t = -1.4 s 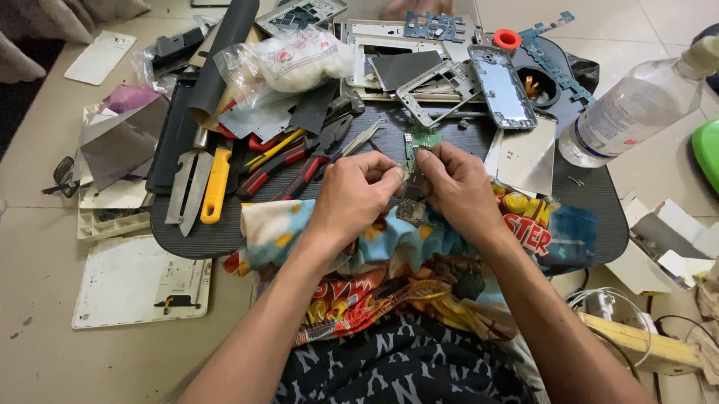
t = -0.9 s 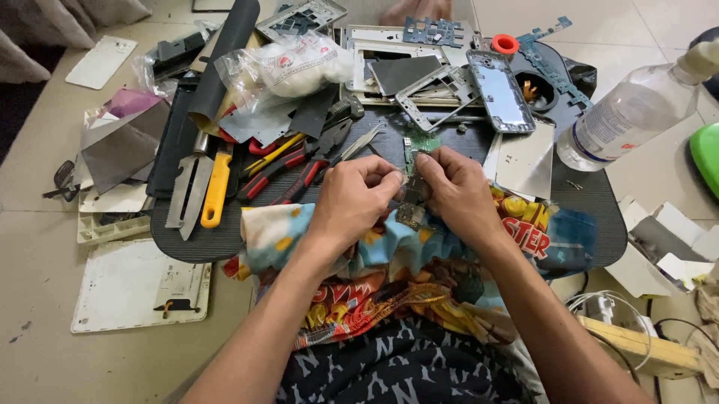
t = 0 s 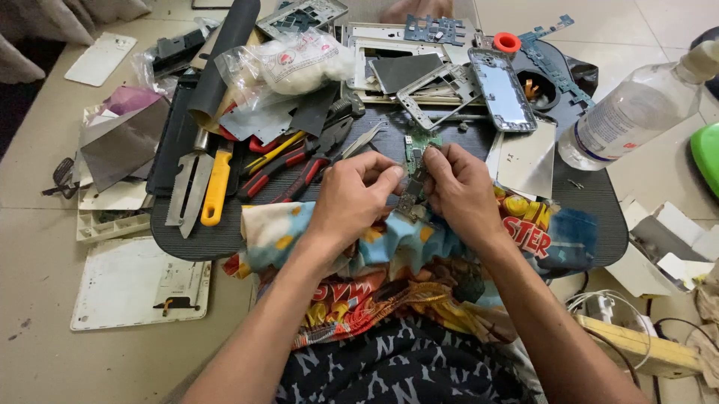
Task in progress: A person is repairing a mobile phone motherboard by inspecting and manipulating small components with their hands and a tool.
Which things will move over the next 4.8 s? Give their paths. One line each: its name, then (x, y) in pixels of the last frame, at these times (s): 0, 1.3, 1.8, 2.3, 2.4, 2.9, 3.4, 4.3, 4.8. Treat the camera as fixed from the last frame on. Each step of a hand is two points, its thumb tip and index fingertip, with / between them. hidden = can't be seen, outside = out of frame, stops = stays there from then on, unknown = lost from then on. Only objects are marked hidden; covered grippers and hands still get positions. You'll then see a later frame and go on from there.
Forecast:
small dark phone circuit board: (413, 196) (414, 196) (413, 198) (408, 154) (409, 151) (426, 132) (408, 145) stops
small cotton wad: (404, 172) (404, 174) (405, 179) hidden hidden hidden (395, 162) stops
left hand: (396, 173)/(402, 176) (399, 178)/(403, 183) (399, 181)/(402, 182) (378, 153)/(385, 156) (377, 153)/(385, 158) (371, 150)/(376, 156) (390, 164)/(394, 166) stops
right hand: (432, 150)/(427, 173) (431, 151)/(429, 176) (427, 153)/(426, 176) (445, 148)/(448, 151) (443, 149)/(447, 149) (430, 152)/(418, 158) (413, 164)/(403, 165) (410, 169)/(406, 173) (408, 170)/(405, 176)

